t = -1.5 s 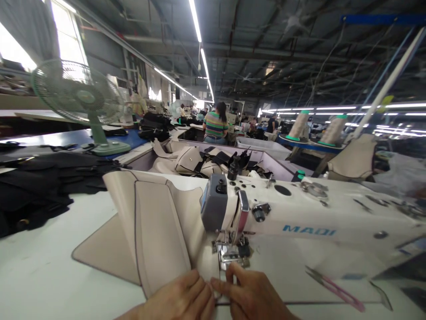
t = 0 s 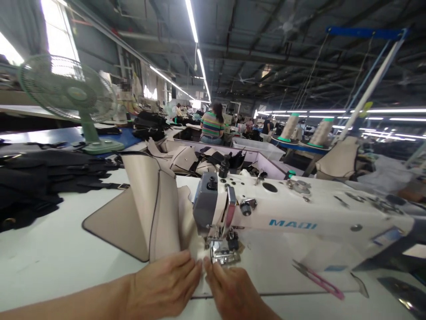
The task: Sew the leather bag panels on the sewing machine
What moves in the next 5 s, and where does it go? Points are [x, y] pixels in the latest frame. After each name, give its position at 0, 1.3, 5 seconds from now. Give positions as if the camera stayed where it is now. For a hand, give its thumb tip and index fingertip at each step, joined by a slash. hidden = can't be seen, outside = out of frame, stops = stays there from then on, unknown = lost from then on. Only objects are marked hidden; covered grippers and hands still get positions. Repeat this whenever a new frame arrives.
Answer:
beige bag panel with dark piping: [156, 213] [162, 204] hidden
left hand: [194, 282]/[201, 274] [197, 253]/[196, 253] unknown
right hand: [214, 273]/[203, 261] [210, 264]/[207, 264] unknown

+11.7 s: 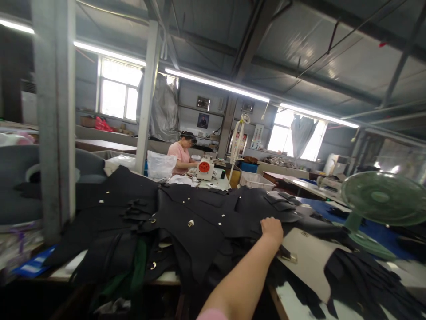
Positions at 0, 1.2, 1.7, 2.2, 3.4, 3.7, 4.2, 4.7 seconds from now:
black leather panel with metal studs: [256, 212] [267, 170] [291, 211] [298, 223] [305, 230] [305, 230] [297, 230] [282, 211]
black leather panel with beige lining and buckle: [363, 284] [363, 284] [363, 284] outside outside outside outside outside
left hand: [282, 229]/[277, 224] [263, 148]/[259, 148] [314, 225]/[310, 218] [292, 241]/[290, 228] outside outside [301, 274]/[305, 256] [297, 236]/[293, 216]

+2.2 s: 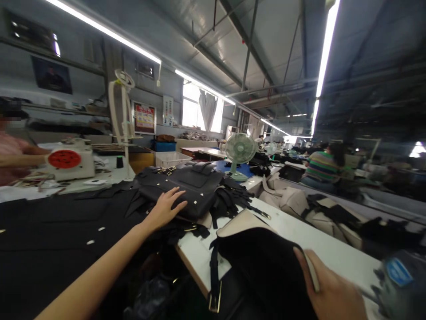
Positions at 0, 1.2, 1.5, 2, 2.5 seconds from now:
black leather panel with metal studs: [183, 187] [188, 190] [188, 190] [182, 193] [176, 182]
black leather panel with beige lining and buckle: [263, 262] [266, 270] [265, 271] [272, 270] [269, 259]
left hand: [185, 202]/[185, 192] [218, 235]/[221, 234] [219, 234]/[222, 238] [194, 222]/[197, 207] [194, 195]/[190, 181]
right hand: [296, 262]/[297, 261] [310, 237]/[308, 247] [311, 240]/[308, 248] [314, 232]/[319, 255] [311, 218]/[309, 229]

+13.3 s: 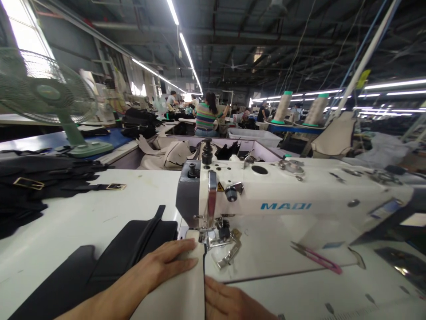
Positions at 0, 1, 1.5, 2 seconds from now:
black leather panel with beige lining and buckle: [142, 280] [146, 278] [146, 274] [147, 273]
left hand: [191, 262]/[198, 255] [194, 253]/[195, 244] [194, 248]/[196, 242] [197, 255]/[201, 255]
right hand: [208, 314]/[197, 313] [201, 316]/outside [209, 314]/[204, 318] [195, 294]/[202, 295]

